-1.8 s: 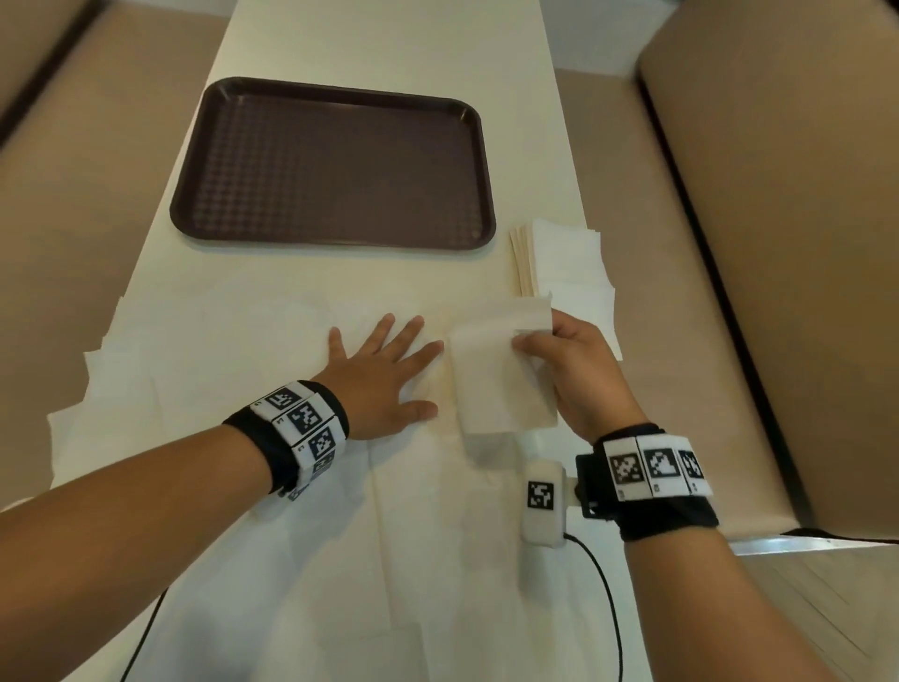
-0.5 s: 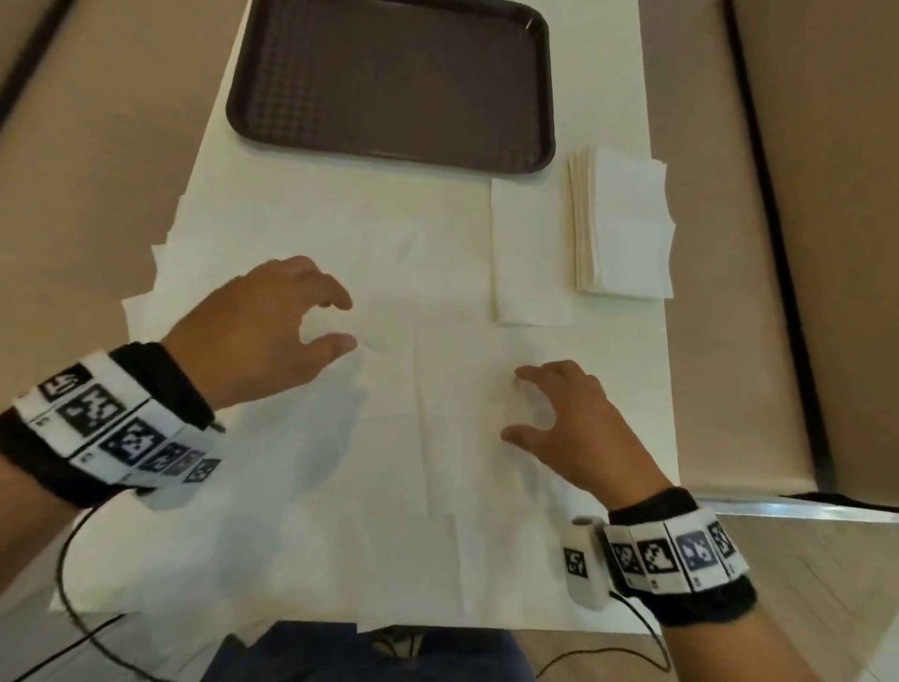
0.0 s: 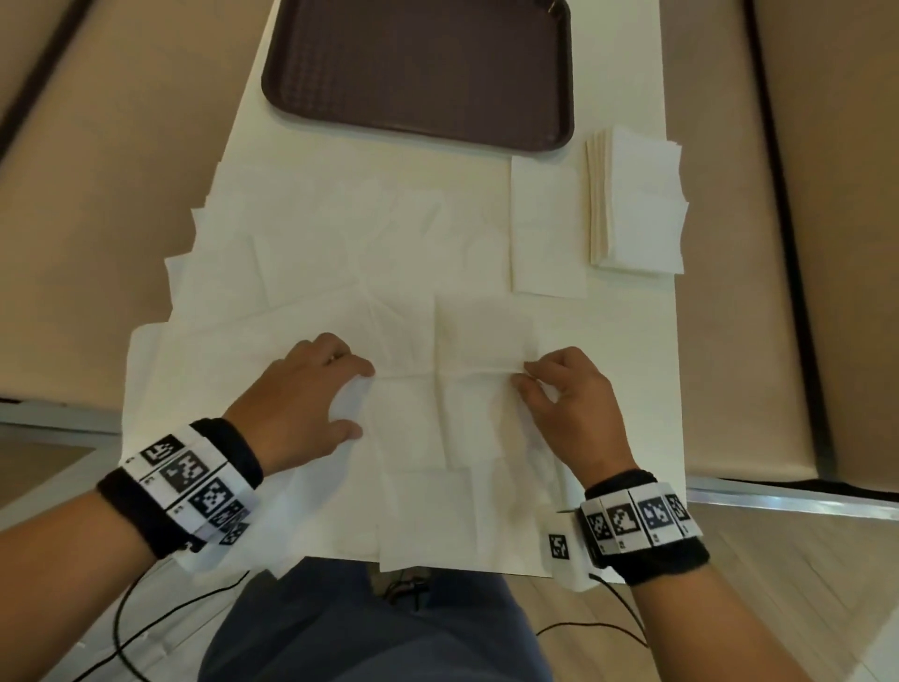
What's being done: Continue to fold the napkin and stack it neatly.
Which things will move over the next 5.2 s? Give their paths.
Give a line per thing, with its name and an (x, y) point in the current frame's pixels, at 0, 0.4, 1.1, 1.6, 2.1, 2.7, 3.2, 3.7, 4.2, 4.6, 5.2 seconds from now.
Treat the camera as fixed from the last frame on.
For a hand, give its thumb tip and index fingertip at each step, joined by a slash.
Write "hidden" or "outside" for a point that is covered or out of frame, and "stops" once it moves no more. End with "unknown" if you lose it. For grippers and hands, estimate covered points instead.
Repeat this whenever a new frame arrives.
white paper napkin: (492, 375) (496, 370) (491, 380) (514, 350) (472, 320) (494, 378) (576, 253) (578, 183) (579, 202) (584, 206) (588, 205)
left hand: (366, 427)/(373, 368) (414, 392)/(416, 335) (431, 374)/(440, 310) (449, 328)/(446, 283) (423, 266)/(433, 255) (493, 356)/(520, 331) (535, 280)/(539, 243) (546, 162)/(557, 164) (531, 174)/(523, 172) (522, 185)/(518, 178) (535, 194)/(535, 175)
right hand: (520, 378)/(522, 371) (536, 349)/(534, 349) (495, 364)/(525, 370) (559, 318)/(553, 322) (488, 355)/(519, 342) (514, 358)/(517, 340) (587, 257)/(582, 250) (566, 273)/(563, 277) (560, 280)/(560, 291) (570, 267)/(567, 294) (538, 377)/(570, 363)

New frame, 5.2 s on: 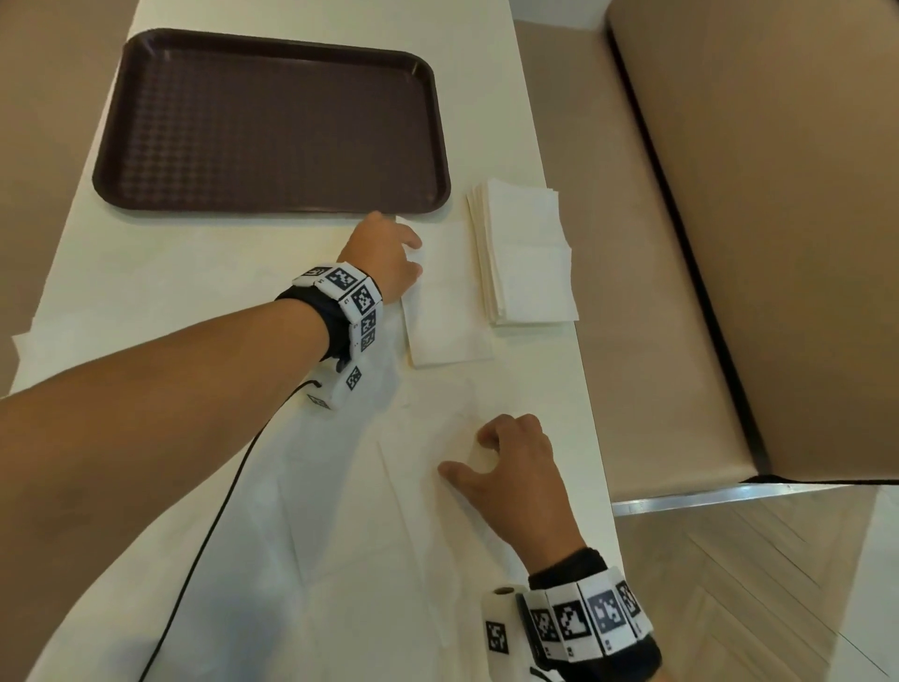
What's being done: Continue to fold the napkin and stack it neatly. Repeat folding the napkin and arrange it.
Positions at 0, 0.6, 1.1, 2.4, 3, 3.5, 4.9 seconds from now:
white paper napkin: (421, 485) (434, 499) (434, 447) (459, 274) (455, 272) (438, 273) (438, 273)
white paper napkin: hidden hidden hidden hidden hidden (419, 481) (496, 390)
left hand: (417, 260)/(416, 239) (402, 402)/(416, 377) (420, 388)/(443, 330) (433, 242)/(446, 237) (418, 244)/(414, 237) (384, 383)/(376, 346) (437, 396)/(413, 312)
right hand: (443, 462)/(477, 437) (505, 428)/(501, 430) (517, 380)/(536, 366) (451, 359)/(449, 359) (449, 338)/(451, 360) (425, 457)/(469, 429) (556, 365)/(582, 330)

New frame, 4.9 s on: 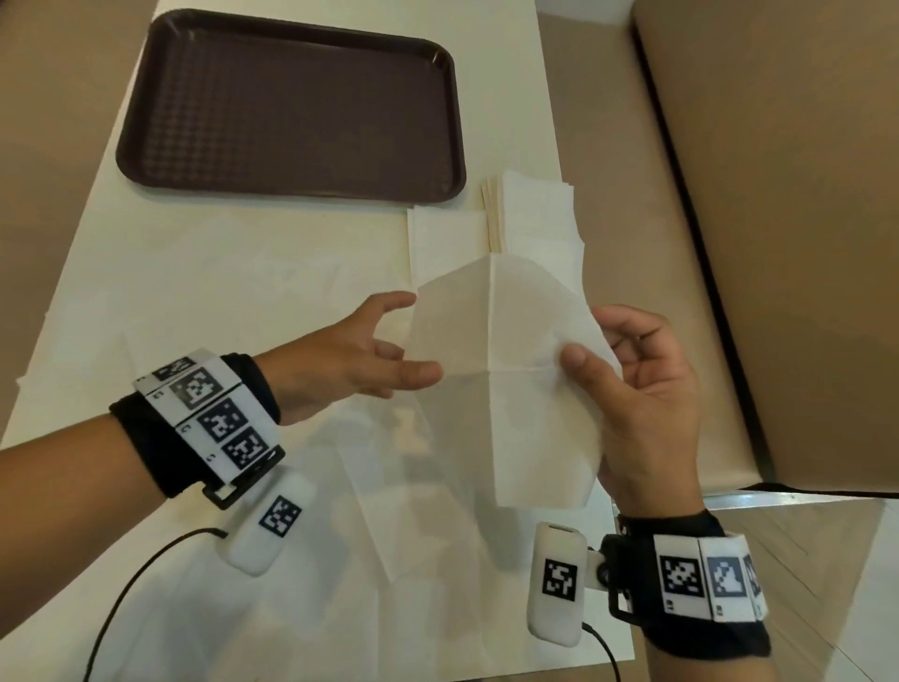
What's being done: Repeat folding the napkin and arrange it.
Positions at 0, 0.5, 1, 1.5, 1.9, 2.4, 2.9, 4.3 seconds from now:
white paper napkin: (503, 377) (498, 372) (480, 369) (454, 354) (445, 284) (458, 270) (446, 257) (446, 257)
white paper napkin: hidden hidden hidden hidden hidden hidden (387, 424) (348, 433)
left hand: (444, 379)/(423, 298) (450, 353)/(435, 304) (449, 354)/(453, 335) (439, 274)/(452, 283) (419, 215)/(417, 213) (426, 218)/(420, 214) (428, 227)/(404, 227) (335, 415)/(334, 351)
right hand: (564, 355)/(591, 321) (499, 372)/(533, 323) (472, 375)/(547, 302) (456, 369)/(451, 352) (469, 347)/(466, 344) (489, 320)/(497, 323) (485, 334)/(500, 355) (346, 404)/(368, 433)

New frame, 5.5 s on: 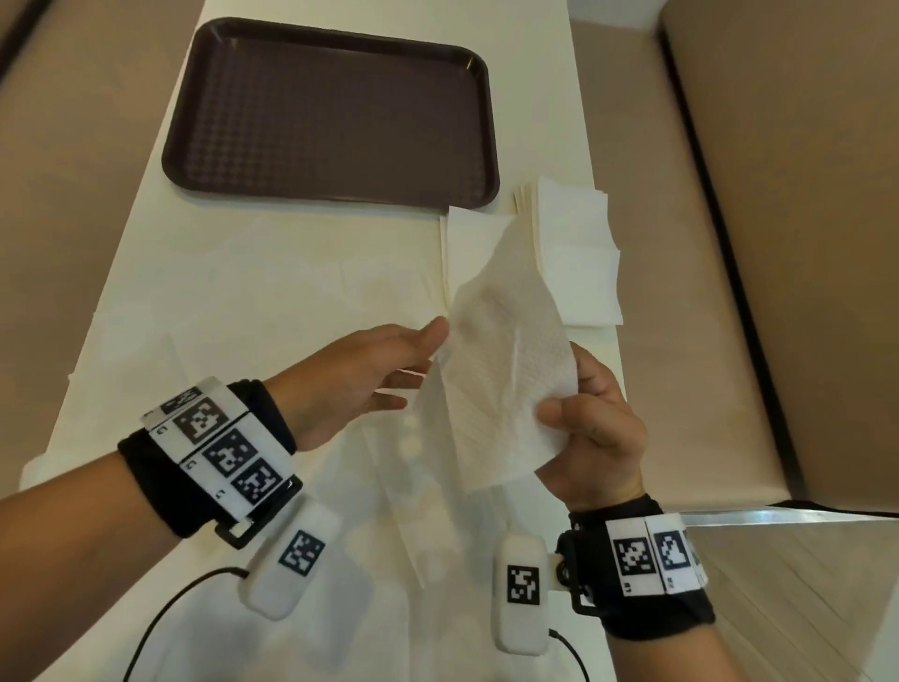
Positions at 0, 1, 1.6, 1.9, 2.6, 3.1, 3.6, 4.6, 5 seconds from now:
white paper napkin: (506, 359) (470, 322) (490, 273) (497, 281) (486, 282) stops
white paper napkin: hidden hidden hidden hidden (424, 469) (418, 488) (423, 469) (508, 435) (460, 429)
left hand: (446, 320)/(449, 357) (464, 253)/(479, 261) (459, 221)/(463, 226) (466, 234)/(457, 227) (362, 413)/(360, 372) (338, 462)/(359, 397) (339, 461)/(358, 401) (411, 394)/(418, 402) (438, 381)/(449, 376)
right hand: (540, 407)/(541, 399) (484, 361)/(485, 336) (516, 343)/(517, 344) (519, 344)/(519, 352) (448, 447)/(481, 447) (422, 448)/(447, 437) (460, 424)/(461, 440) (555, 409)/(547, 400) (493, 397)/(498, 423)

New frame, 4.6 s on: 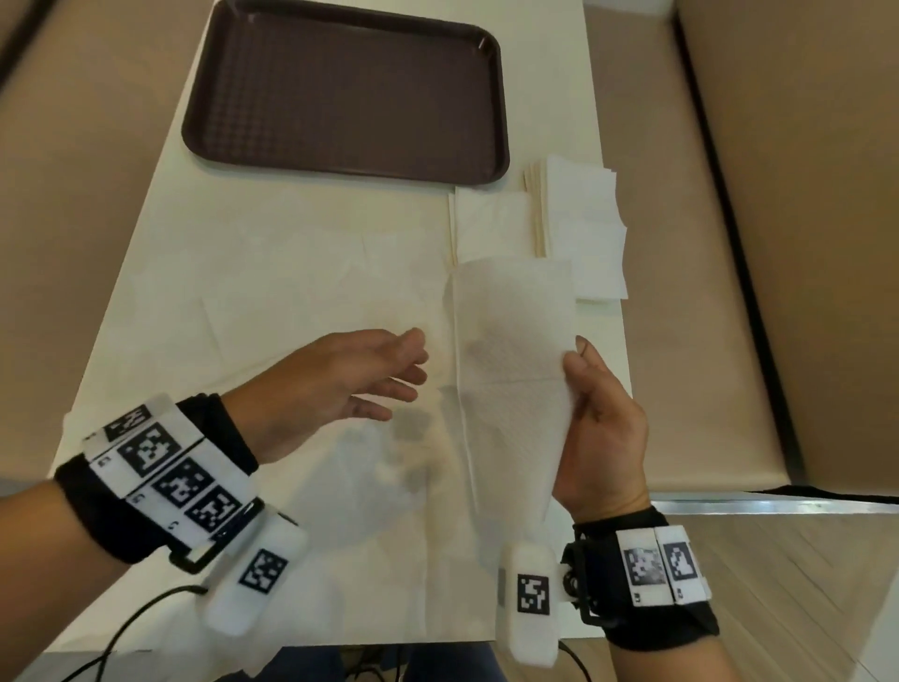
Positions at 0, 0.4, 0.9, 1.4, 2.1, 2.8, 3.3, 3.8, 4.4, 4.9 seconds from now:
white paper napkin: (514, 382) (480, 368) (519, 276) (534, 227) (515, 202) stops
white paper napkin: hidden hidden hidden hidden (417, 311) (417, 311) (397, 263) (446, 241) (466, 282) (502, 304)
left hand: (424, 338)/(428, 358) (448, 334)/(458, 336) (485, 232)/(493, 245) (464, 194)/(456, 209) (416, 282)/(417, 221) (415, 271)/(417, 238) (380, 185)/(380, 177) (394, 148)/(392, 125) (400, 282)/(407, 246) (519, 280)/(513, 289)
right hand: (560, 359)/(552, 356) (500, 354)/(504, 379) (499, 325)/(491, 320) (528, 301)/(539, 295) (478, 338)/(485, 311) (486, 335)/(490, 313) (497, 331)/(500, 306) (467, 304)/(464, 289) (531, 298)/(540, 279) (539, 263)/(574, 222)

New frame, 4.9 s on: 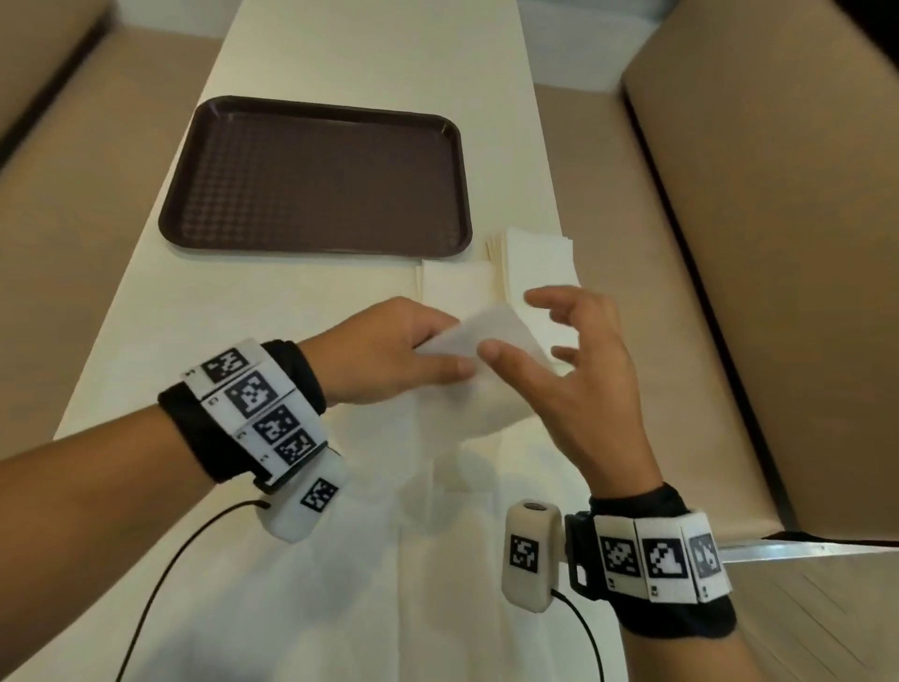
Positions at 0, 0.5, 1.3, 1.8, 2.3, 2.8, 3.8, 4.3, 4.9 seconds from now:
white paper napkin: (457, 387) (465, 329) stops
white paper napkin: hidden hidden (344, 383) (310, 405) (287, 387) (250, 364) (359, 361) (422, 364) (376, 396)
left hand: (472, 362)/(469, 369) (434, 277)/(448, 282) (412, 308)/(388, 292) (300, 377)/(306, 346) (288, 327)/(280, 317) (239, 275)/(241, 271) (302, 289)/(317, 264) (356, 362)/(413, 329) (326, 406)/(369, 363)
right hand: (484, 351)/(518, 308) (491, 378)/(487, 374) (511, 379)/(523, 400) (463, 446)/(471, 448) (463, 448)/(471, 446) (454, 447)/(465, 436) (424, 338)/(408, 342) (433, 321)/(442, 351) (436, 307)/(435, 269)

